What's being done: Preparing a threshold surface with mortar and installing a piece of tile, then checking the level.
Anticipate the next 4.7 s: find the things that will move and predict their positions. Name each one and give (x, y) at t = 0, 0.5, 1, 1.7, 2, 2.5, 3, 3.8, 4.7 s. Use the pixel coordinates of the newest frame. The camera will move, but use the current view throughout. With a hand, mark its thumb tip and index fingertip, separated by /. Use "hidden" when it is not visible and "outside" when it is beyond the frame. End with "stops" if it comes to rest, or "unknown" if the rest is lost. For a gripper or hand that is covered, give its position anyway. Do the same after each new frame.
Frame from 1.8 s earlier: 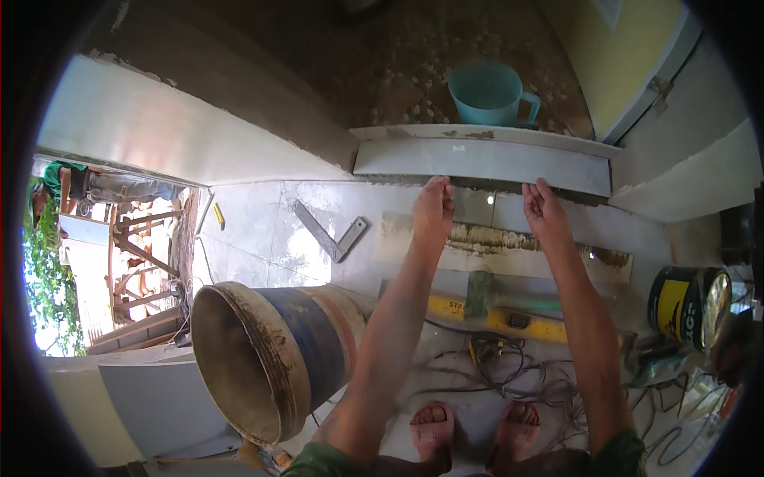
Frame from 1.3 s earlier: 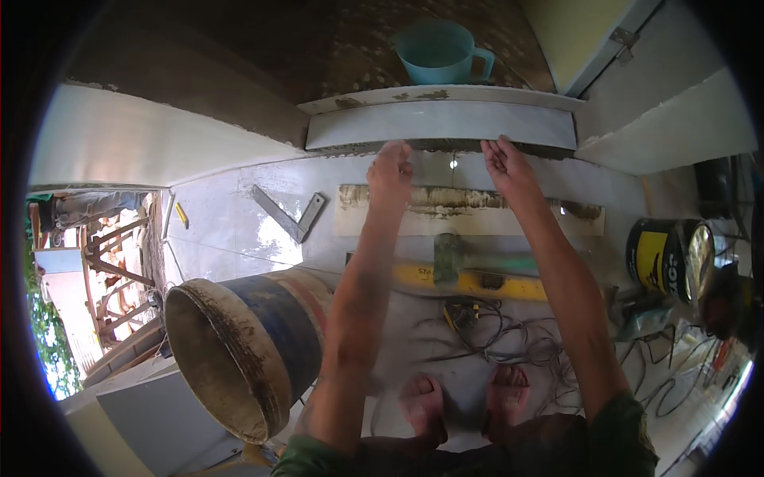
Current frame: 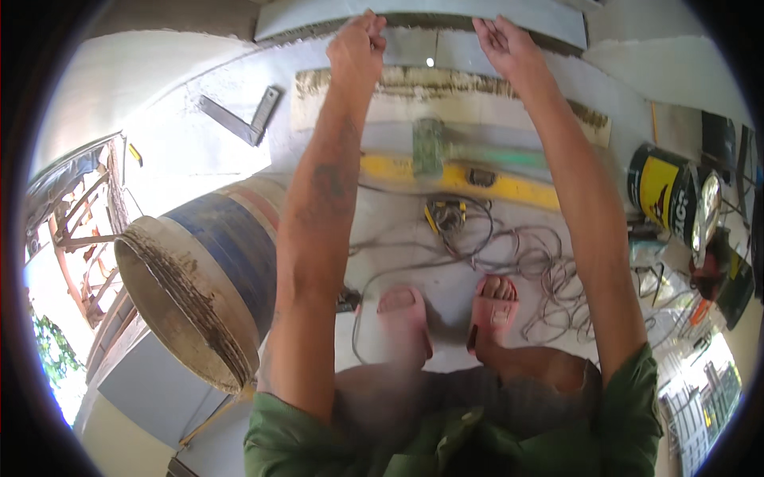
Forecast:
long narrow light gray tile: (424, 6) (307, 25) (307, 19) (308, 17) outside (424, 1) (421, 1) (421, 1) (432, 3)
left hand: (368, 13)/(367, 15) (359, 14)/(360, 16) (359, 12)/(359, 14) (349, 14)/(349, 16) (367, 16)/(368, 16) (362, 18)/(367, 21) stops

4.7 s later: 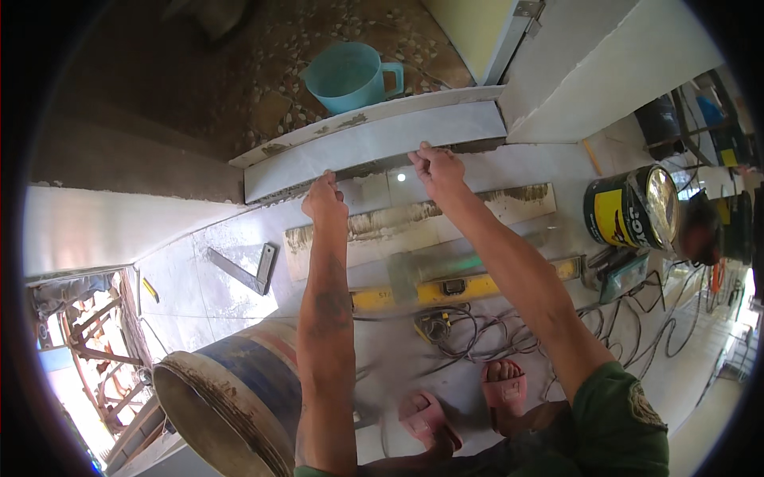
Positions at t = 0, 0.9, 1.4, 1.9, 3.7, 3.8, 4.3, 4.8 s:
long narrow light gray tile: (375, 141) (375, 136) (366, 143) (367, 146) (374, 122) (266, 127) (209, 127) (384, 250)
left hand: (328, 171)/(329, 173) (342, 169)/(343, 174) (322, 170)/(327, 174) (323, 176)/(328, 175) (295, 156)/(292, 151) (290, 128)/(291, 122) (129, 260)/(126, 256) (217, 295)/(238, 216)
right hand: (421, 143)/(424, 146) (503, 139)/(509, 133) (502, 135)/(495, 130) (499, 136)/(499, 138) (512, 115)/(510, 120) (532, 110)/(526, 107) (494, 135)/(455, 152) (620, 154)/(588, 116)

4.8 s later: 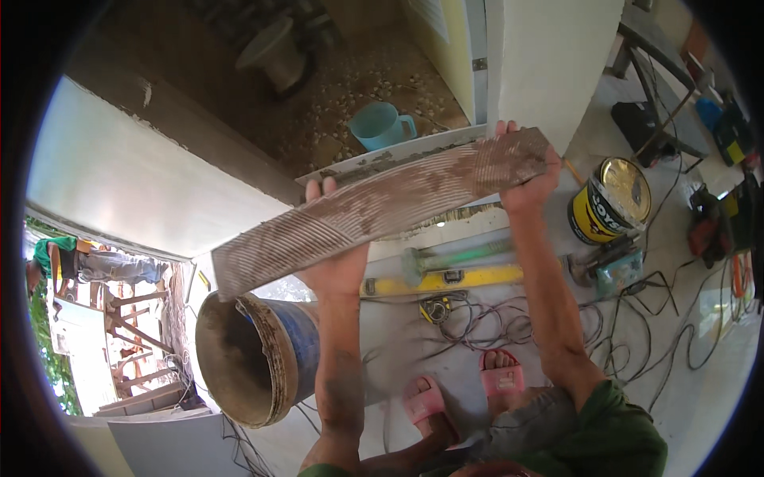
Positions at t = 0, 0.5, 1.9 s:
long narrow light gray tile: (384, 205) (398, 206) (569, 417)
left hand: (291, 219)/(312, 183) (306, 225)/(323, 190) (360, 433)/(384, 439)
right hand: (551, 147)/(525, 128) (579, 143)/(548, 112) (739, 333)/(678, 271)

